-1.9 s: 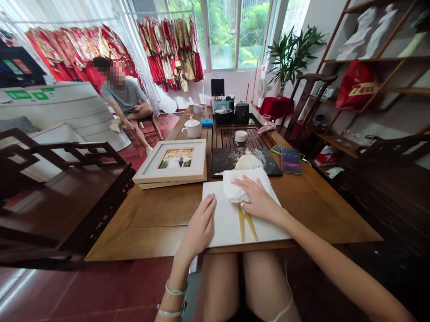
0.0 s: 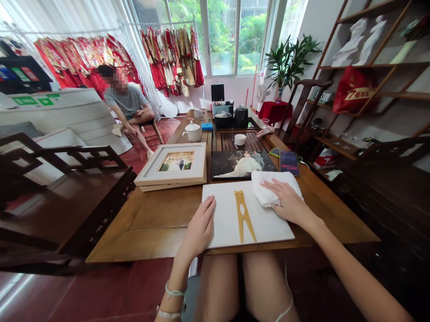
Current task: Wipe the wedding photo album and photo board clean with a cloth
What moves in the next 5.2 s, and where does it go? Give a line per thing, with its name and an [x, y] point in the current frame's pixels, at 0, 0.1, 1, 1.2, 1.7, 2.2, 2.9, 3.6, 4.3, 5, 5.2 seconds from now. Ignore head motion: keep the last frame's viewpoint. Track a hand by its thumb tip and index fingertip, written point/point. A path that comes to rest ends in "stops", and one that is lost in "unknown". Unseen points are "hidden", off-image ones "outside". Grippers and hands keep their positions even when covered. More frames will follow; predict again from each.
white folded cloth: [276, 189] [280, 193] [276, 192] [283, 206] [273, 205] [269, 208] [256, 189] [245, 226] [254, 242] [272, 241] [277, 222]
right hand: [278, 204]/[261, 185] [284, 212]/[264, 191] [278, 208]/[260, 188] [280, 226]/[260, 200] [272, 225]/[252, 201] [271, 233]/[248, 203] [254, 202]/[240, 187] [236, 255]/[222, 224] [270, 279]/[233, 236] [288, 274]/[249, 239] [288, 247]/[260, 216]

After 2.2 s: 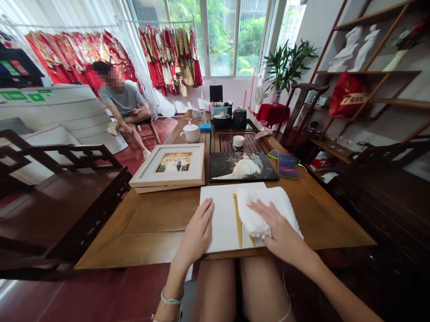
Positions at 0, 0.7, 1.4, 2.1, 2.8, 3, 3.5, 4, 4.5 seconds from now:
white folded cloth: [268, 212] [255, 192] [244, 230] [253, 247] [271, 246] [277, 226] [240, 191] [232, 192] [242, 241]
right hand: [271, 237]/[247, 207] [253, 205]/[239, 189] [234, 261]/[220, 228] [270, 286]/[232, 241] [288, 280]/[248, 244] [288, 252]/[259, 220] [236, 197]/[228, 194] [225, 195]/[221, 192] [233, 269]/[219, 240]

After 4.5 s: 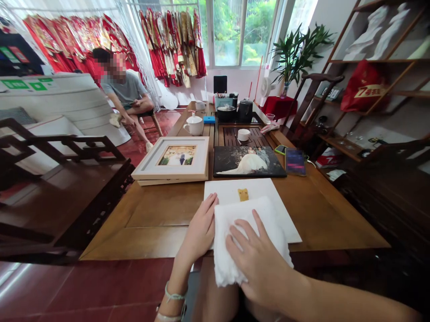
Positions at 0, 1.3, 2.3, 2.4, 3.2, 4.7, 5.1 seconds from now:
white folded cloth: [249, 239] [251, 199] [273, 192] [275, 190] [274, 195] [276, 201] [285, 223]
right hand: [238, 267]/[225, 237] [257, 218]/[238, 196] [280, 213]/[259, 192] [277, 208]/[259, 187] [282, 214]/[259, 192] [282, 221]/[259, 196] [289, 250]/[260, 213]

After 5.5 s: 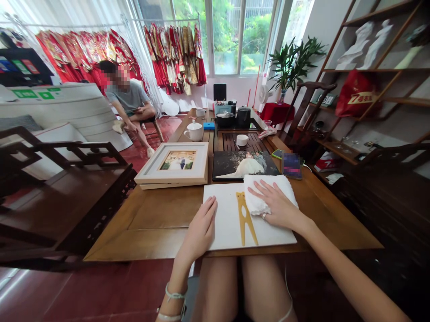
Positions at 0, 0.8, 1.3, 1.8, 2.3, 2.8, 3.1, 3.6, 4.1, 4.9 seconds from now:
white folded cloth: [269, 194] [274, 199] [249, 235] [243, 192] [248, 232] [244, 237] [245, 219] [228, 195] [242, 199] [243, 197]
right hand: [268, 213]/[249, 190] [269, 216]/[256, 192] [258, 273]/[222, 232] [238, 210]/[226, 187] [241, 264]/[224, 227] [225, 270]/[216, 227] [234, 229]/[226, 208] [214, 195]/[210, 194] [236, 222]/[226, 199] [236, 219]/[225, 196]

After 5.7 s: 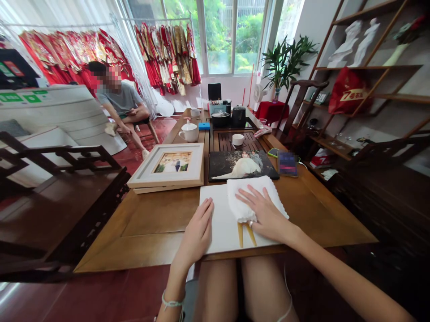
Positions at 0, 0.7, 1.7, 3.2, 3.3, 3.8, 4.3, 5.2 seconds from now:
white folded cloth: [256, 199] [268, 194] [256, 203] [241, 215] [245, 232] [263, 195] [275, 218] [259, 201]
right hand: [255, 222]/[235, 197] [269, 213]/[249, 191] [248, 228]/[232, 203] [243, 242]/[220, 215] [254, 262]/[222, 232] [266, 215]/[246, 194] [298, 246]/[262, 220] [265, 222]/[242, 201]

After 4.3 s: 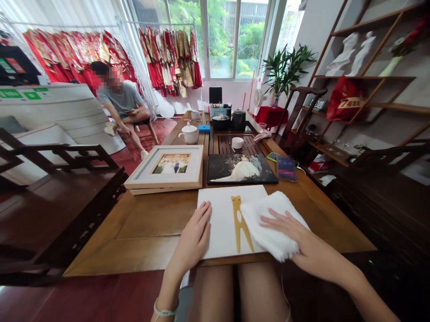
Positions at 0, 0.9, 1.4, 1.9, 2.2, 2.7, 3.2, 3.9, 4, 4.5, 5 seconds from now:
white folded cloth: [273, 224] [258, 205] [247, 235] [224, 195] [225, 193] [235, 201] [243, 232] [250, 239] [249, 235] [245, 220] [247, 202]
left hand: [209, 223]/[213, 206] [210, 222]/[213, 206] [209, 223]/[214, 206] [209, 223]/[213, 207] [209, 223]/[213, 206] [209, 223]/[214, 206] [211, 223]/[217, 205] [216, 222]/[222, 206] stops
right hand: [296, 252]/[261, 225] [263, 227]/[241, 205] [251, 262]/[227, 235] [219, 193]/[215, 195] [222, 189]/[221, 192] [232, 226]/[216, 201] [248, 262]/[219, 230] [242, 267]/[222, 231] [246, 267]/[224, 231] [242, 246]/[224, 216] [250, 226]/[231, 201]

